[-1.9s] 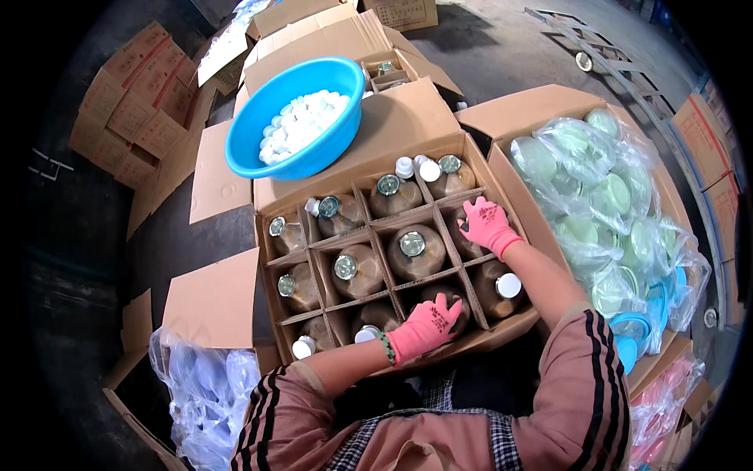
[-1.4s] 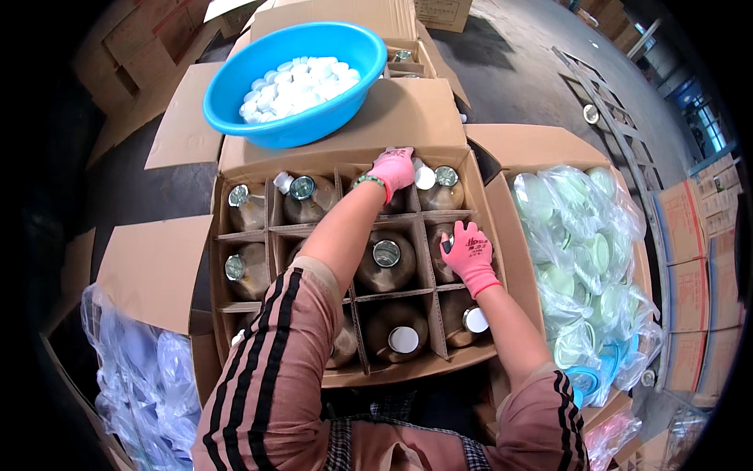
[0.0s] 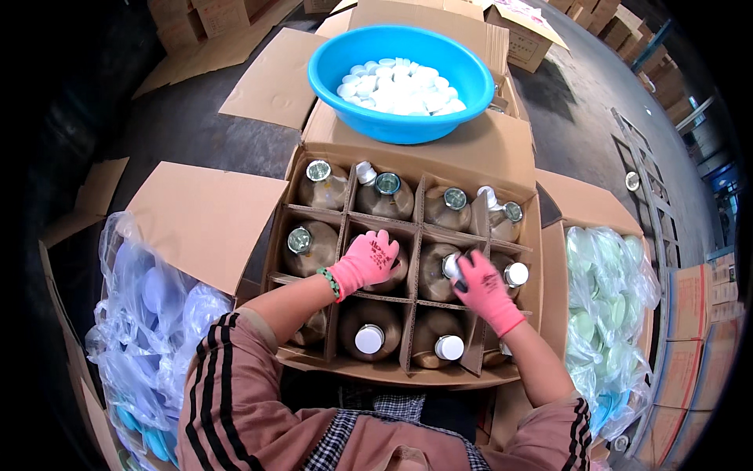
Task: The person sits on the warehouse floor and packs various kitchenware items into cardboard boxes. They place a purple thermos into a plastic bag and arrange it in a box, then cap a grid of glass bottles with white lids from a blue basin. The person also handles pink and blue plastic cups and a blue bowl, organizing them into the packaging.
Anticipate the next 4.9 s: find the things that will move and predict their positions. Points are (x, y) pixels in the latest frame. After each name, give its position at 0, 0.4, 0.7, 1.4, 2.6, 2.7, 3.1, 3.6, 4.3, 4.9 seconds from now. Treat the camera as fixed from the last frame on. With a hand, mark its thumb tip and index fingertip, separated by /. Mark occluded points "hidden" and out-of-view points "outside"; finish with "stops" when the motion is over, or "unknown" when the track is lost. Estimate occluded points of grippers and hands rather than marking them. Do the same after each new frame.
white cap: (366, 173) (366, 172) (367, 171) (367, 168) hidden hidden (298, 237) stops
white cap: (486, 195) (486, 195) (486, 195) (486, 195) (486, 195) (486, 195) (485, 195) (399, 177) hidden hidden
left hand: (396, 267)/(387, 250) (377, 186)/(373, 172) (373, 173)/(373, 168) (363, 192)/(369, 181) (320, 248)/(303, 230) (322, 241)/(306, 230) (348, 200)/(348, 164) (392, 123)/(389, 113) (387, 128)/(387, 120) (322, 178)/(316, 156)
right hand: (454, 283)/(459, 259) (431, 273)/(443, 251) (437, 261)/(448, 256) (435, 260)/(446, 255) (471, 211)/(477, 215) (497, 190)/(504, 187) (487, 206)/(495, 193) (396, 186)/(408, 166) (372, 184)/(382, 179) (367, 181)/(385, 168)

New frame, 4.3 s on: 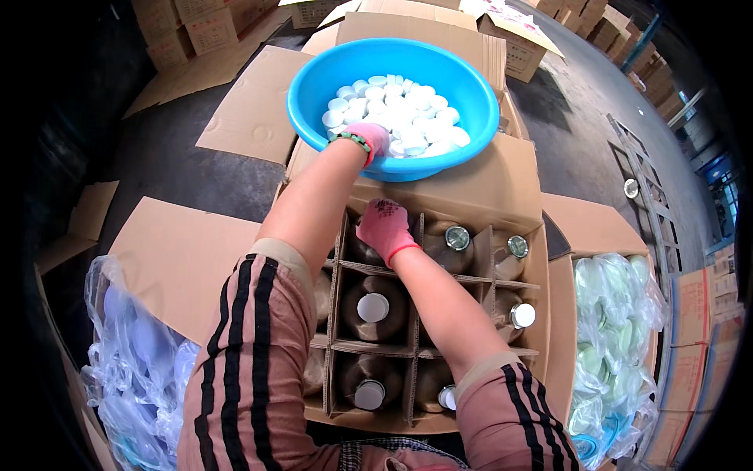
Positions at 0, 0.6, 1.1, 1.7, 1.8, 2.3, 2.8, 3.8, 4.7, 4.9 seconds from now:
white cap: hidden hidden hidden (442, 103) (480, 150) (514, 243) hidden hidden hidden hidden
left hand: (376, 158)/(376, 148) (307, 221)/(299, 196) (335, 216)/(319, 202) (333, 209)/(319, 198) (327, 209)/(315, 202) (322, 212)/(309, 195) (409, 117)/(395, 100) (398, 159)/(397, 154) (457, 248)/(458, 221) (470, 254)/(462, 219)
right hand: (362, 222)/(373, 216) (357, 220)/(376, 204) (388, 124)/(411, 100) (432, 104)/(457, 78) (479, 148)/(484, 148) (504, 249)/(518, 229) (493, 240)/(508, 228) (497, 234)/(512, 231) stops

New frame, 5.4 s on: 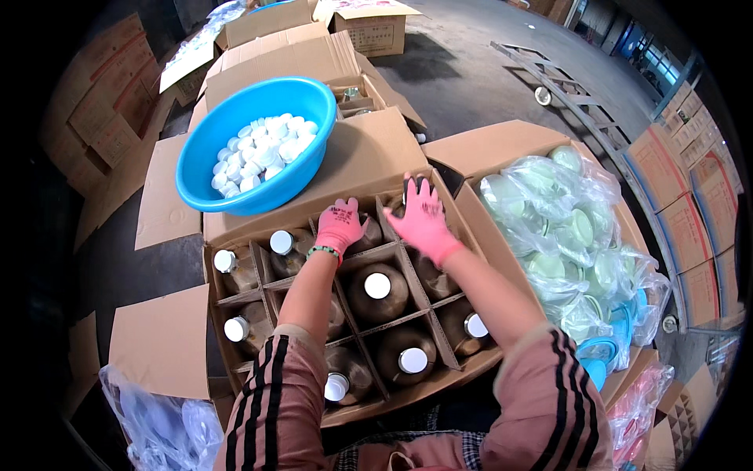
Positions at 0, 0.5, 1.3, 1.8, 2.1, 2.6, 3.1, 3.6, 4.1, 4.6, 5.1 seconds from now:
left hand: (369, 222)/(351, 208) (368, 222)/(352, 210) (350, 458)/(331, 436) outside outside outside outside outside outside outside outside
right hand: (389, 211)/(412, 175) (487, 408)/(497, 388) (471, 405)/(476, 394) (449, 423)/(457, 407) (441, 439)/(449, 419) (412, 428)/(417, 407) (422, 436)/(428, 413) (434, 436)/(439, 417) (421, 429)/(425, 411) (427, 428)/(434, 407) (434, 428)/(438, 409)

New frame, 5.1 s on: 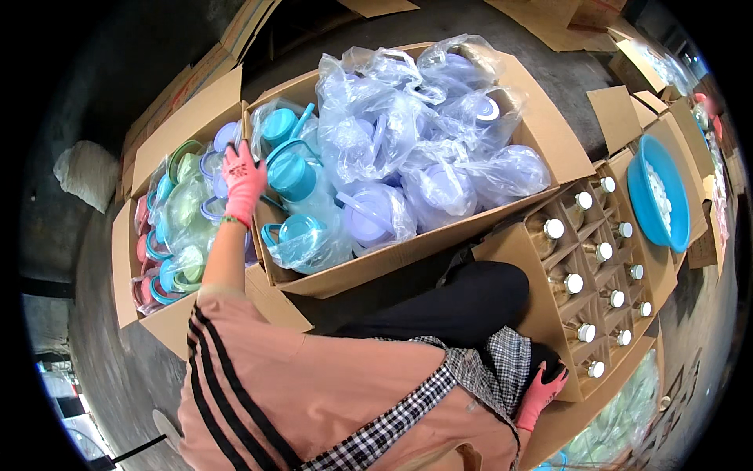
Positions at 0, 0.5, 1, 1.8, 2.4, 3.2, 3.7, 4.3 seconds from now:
purple thermos body: (373, 214) (384, 209) (557, 299) (518, 343) (522, 356) (538, 352) (530, 362) (643, 346)
purple thermos base with black center: hidden hidden hidden (460, 220) (480, 255) (512, 258) (519, 252) (726, 272)
left hand: (264, 162)/(252, 140) (362, 193)/(358, 179) (577, 170)/(675, 130) (495, 277)/(516, 235) (464, 299)/(484, 248) (478, 293)/(498, 249) (499, 343)/(525, 293) (515, 330)/(530, 277)
right hand: (545, 363)/(559, 361) (542, 366)/(559, 365) (559, 361)/(627, 322) (541, 427)/(561, 422) (558, 430)/(576, 398) (562, 423)/(567, 390) (564, 347)/(592, 326) (631, 406)/(639, 393)

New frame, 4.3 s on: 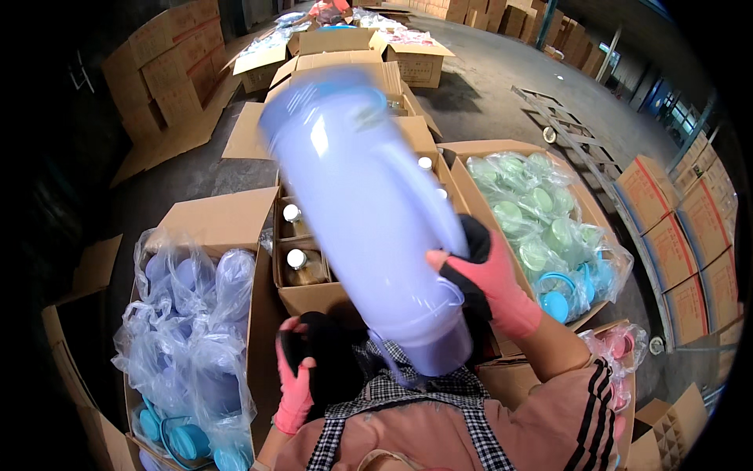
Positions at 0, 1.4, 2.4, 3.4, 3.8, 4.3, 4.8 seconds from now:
purple thermos body: (374, 230) (380, 324) (387, 336) (372, 314) (360, 294) (362, 287) hidden
purple thermos base with black center: (315, 100) (378, 270) (386, 273) (409, 293) (413, 310) (410, 315) (401, 305)
left hand: (317, 362)/(293, 322) (378, 363)/(358, 337) (345, 270)/(319, 251) (422, 354)/(391, 318) (384, 376)/(381, 356) (388, 378)/(381, 357) (396, 373)/(376, 347)
right hand: (430, 258)/(433, 235) (389, 391)/(386, 371) (436, 268)/(433, 248) (434, 302)/(436, 257) (449, 281)/(419, 263) (444, 301)/(406, 299) (408, 303)/(377, 306)

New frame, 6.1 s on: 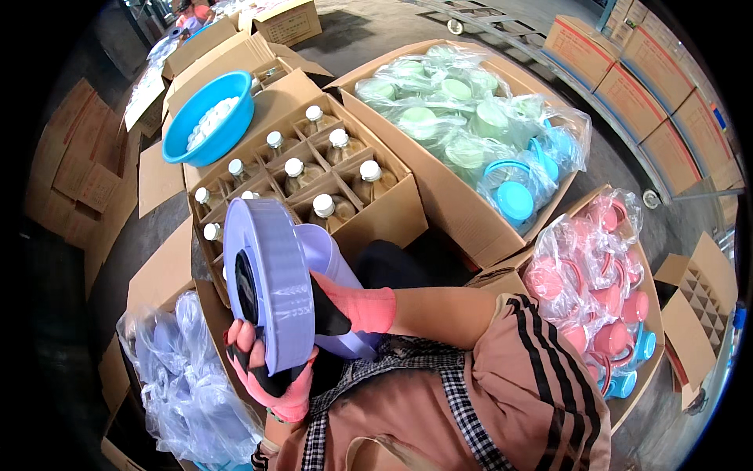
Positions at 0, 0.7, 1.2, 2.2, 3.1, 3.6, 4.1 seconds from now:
purple thermos body: (332, 288) (332, 288) (332, 288) (332, 288) (332, 288) (332, 288) (336, 311)
purple thermos base with black center: (268, 283) (223, 243) (253, 228) (171, 301) (216, 311) (255, 207) (291, 258)
silvery glass thermos liner: (373, 184) (373, 184) (377, 185) (182, 176) (300, 269) (285, 269) hidden
left hand: (308, 336)/(254, 331) (212, 273)/(217, 258) (238, 257)/(245, 244) (183, 247)/(196, 224) (219, 284)/(238, 266) (223, 256)/(198, 213) (283, 304)/(256, 263)
right hand: (272, 287)/(251, 267) (381, 158)/(390, 158) (371, 190)/(377, 162) (338, 168)/(331, 154) (322, 272)/(305, 240) (295, 130)/(269, 166) (329, 240)/(313, 214)

